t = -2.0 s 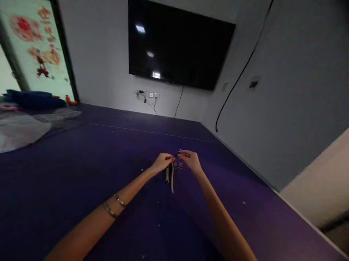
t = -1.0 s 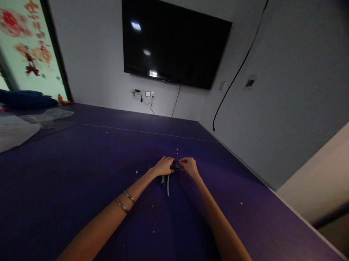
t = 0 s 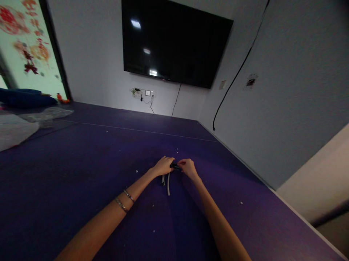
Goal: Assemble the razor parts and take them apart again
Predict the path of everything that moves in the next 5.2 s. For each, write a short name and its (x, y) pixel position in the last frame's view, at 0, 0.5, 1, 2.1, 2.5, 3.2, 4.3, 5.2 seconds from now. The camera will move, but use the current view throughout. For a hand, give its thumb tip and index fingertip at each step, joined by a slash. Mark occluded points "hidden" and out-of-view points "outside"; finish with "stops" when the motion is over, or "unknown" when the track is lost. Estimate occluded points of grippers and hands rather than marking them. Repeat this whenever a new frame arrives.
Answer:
black and grey razor: (163, 180) (163, 180) (163, 180) (163, 180) (163, 175) (170, 168) (209, 173) (213, 178)
long white curved handle: (168, 183) (168, 183) (168, 183) (168, 183) (168, 183) (168, 183) (169, 178) (169, 176)
left hand: (173, 169)/(176, 161) (174, 168)/(176, 161) (173, 168)/(176, 161) (168, 175)/(164, 173) (167, 174)/(164, 174) (171, 168)/(169, 170) (169, 174)/(166, 175) (169, 171)/(167, 173)
right hand: (179, 164)/(177, 164) (179, 165)/(177, 164) (180, 164)/(177, 163) (185, 163)/(182, 161) (185, 163)/(183, 160) (167, 161)/(168, 161) (210, 172)/(210, 172) (202, 165)/(201, 165)

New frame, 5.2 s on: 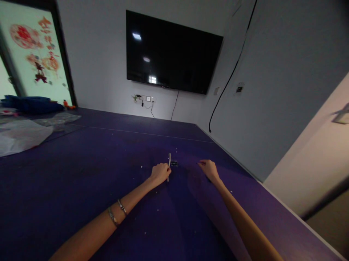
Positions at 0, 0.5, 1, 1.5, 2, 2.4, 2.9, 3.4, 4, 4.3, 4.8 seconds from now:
long white curved handle: (169, 167) (177, 166) (209, 166) (216, 174) (212, 173) stops
razor blade cartridges: (174, 163) (174, 163) (174, 163) (174, 163) (174, 163) (174, 163) (180, 169) (190, 170) (219, 173) stops
left hand: (169, 168)/(167, 171) (177, 171)/(175, 169) (172, 165)/(168, 167) (169, 164)/(167, 166) (173, 166)/(172, 160) (174, 167)/(173, 161) (178, 173)/(178, 164) (186, 174)/(186, 162) (162, 169)/(162, 163) (157, 170)/(158, 164) (152, 169)/(152, 164)
right hand: (199, 163)/(198, 163) (176, 163)/(177, 161) (208, 163)/(206, 163) (214, 172)/(214, 173) (214, 169)/(215, 171) (201, 169)/(197, 170) (186, 176)/(183, 164) (194, 173)/(189, 167) (225, 176)/(218, 169) (224, 177)/(218, 172) (216, 168)/(211, 162)

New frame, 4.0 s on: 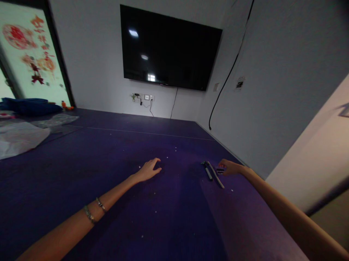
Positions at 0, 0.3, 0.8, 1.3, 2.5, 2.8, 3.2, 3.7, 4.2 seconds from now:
black and grey razor: (208, 172) (208, 172) (208, 172) (208, 172) (208, 172) (208, 172) (207, 171) (206, 170) (179, 165)
left hand: (161, 169)/(161, 162) (156, 170)/(157, 164) (151, 169)/(151, 163) (135, 165)/(137, 161) (136, 168)/(137, 163) (136, 167)/(137, 163) (136, 167)/(137, 162) (138, 164)/(140, 162) (180, 163)/(177, 170)
right hand: (225, 174)/(219, 167) (225, 175)/(218, 170) (216, 167)/(212, 160) (187, 174)/(184, 167) (189, 171)/(187, 167) (210, 171)/(207, 168) (211, 175)/(210, 176) (209, 174)/(208, 176) (184, 170)/(182, 171)

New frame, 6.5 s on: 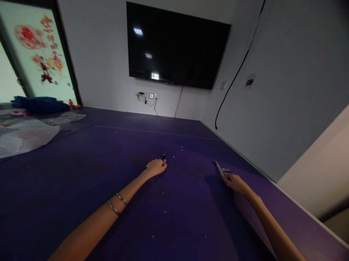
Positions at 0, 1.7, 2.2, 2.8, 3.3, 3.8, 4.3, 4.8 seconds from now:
long white curved handle: (221, 172) (173, 166) stops
razor blade cartridges: (227, 171) (228, 172) (223, 169) (218, 166) (184, 161) (180, 162) stops
right hand: (223, 177)/(225, 184) (227, 176)/(222, 169) unknown

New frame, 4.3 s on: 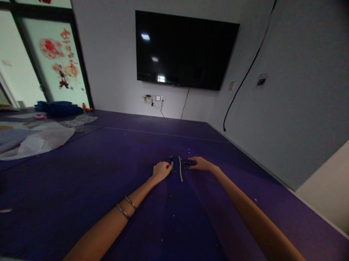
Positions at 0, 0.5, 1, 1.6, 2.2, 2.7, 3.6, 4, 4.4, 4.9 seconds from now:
black and grey razor: (172, 165) (172, 165) (172, 165) (172, 165) (172, 165) (172, 165) (172, 161) (165, 159) (163, 160) (163, 164)
left hand: (170, 166)/(169, 170) (170, 165)/(169, 169) (170, 166)/(169, 170) (161, 159)/(160, 158) (159, 161)/(158, 158) (164, 159)/(163, 160) (173, 155)/(173, 160) (167, 154)/(168, 157) (165, 155)/(168, 159) (167, 159)/(168, 162)
right hand: (190, 168)/(187, 160) (192, 169)/(191, 162) (190, 168)/(189, 164) (205, 169)/(201, 165) stops

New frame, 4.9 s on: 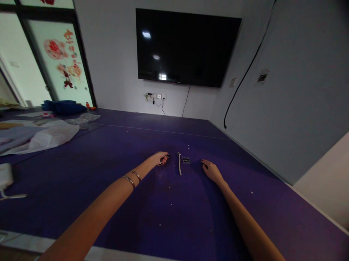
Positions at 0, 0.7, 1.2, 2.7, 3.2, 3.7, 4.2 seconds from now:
black and grey razor: (163, 159) (161, 158) (160, 154) (175, 153) (176, 151) stops
long white curved handle: (179, 164) (179, 164) (179, 164) (179, 163) (191, 148) (193, 143) (190, 145)
left hand: (167, 154)/(168, 157) (164, 153)/(165, 155) (164, 144)/(166, 149) (180, 151)/(177, 149) (181, 149)/(177, 148) (183, 151)/(178, 149) (183, 152)/(179, 151)
right hand: (203, 165)/(200, 162) (204, 165)/(200, 162) (204, 165)/(200, 162) (176, 164)/(180, 164) (197, 151)/(197, 157) (205, 148)/(200, 145) (202, 148)/(198, 146)

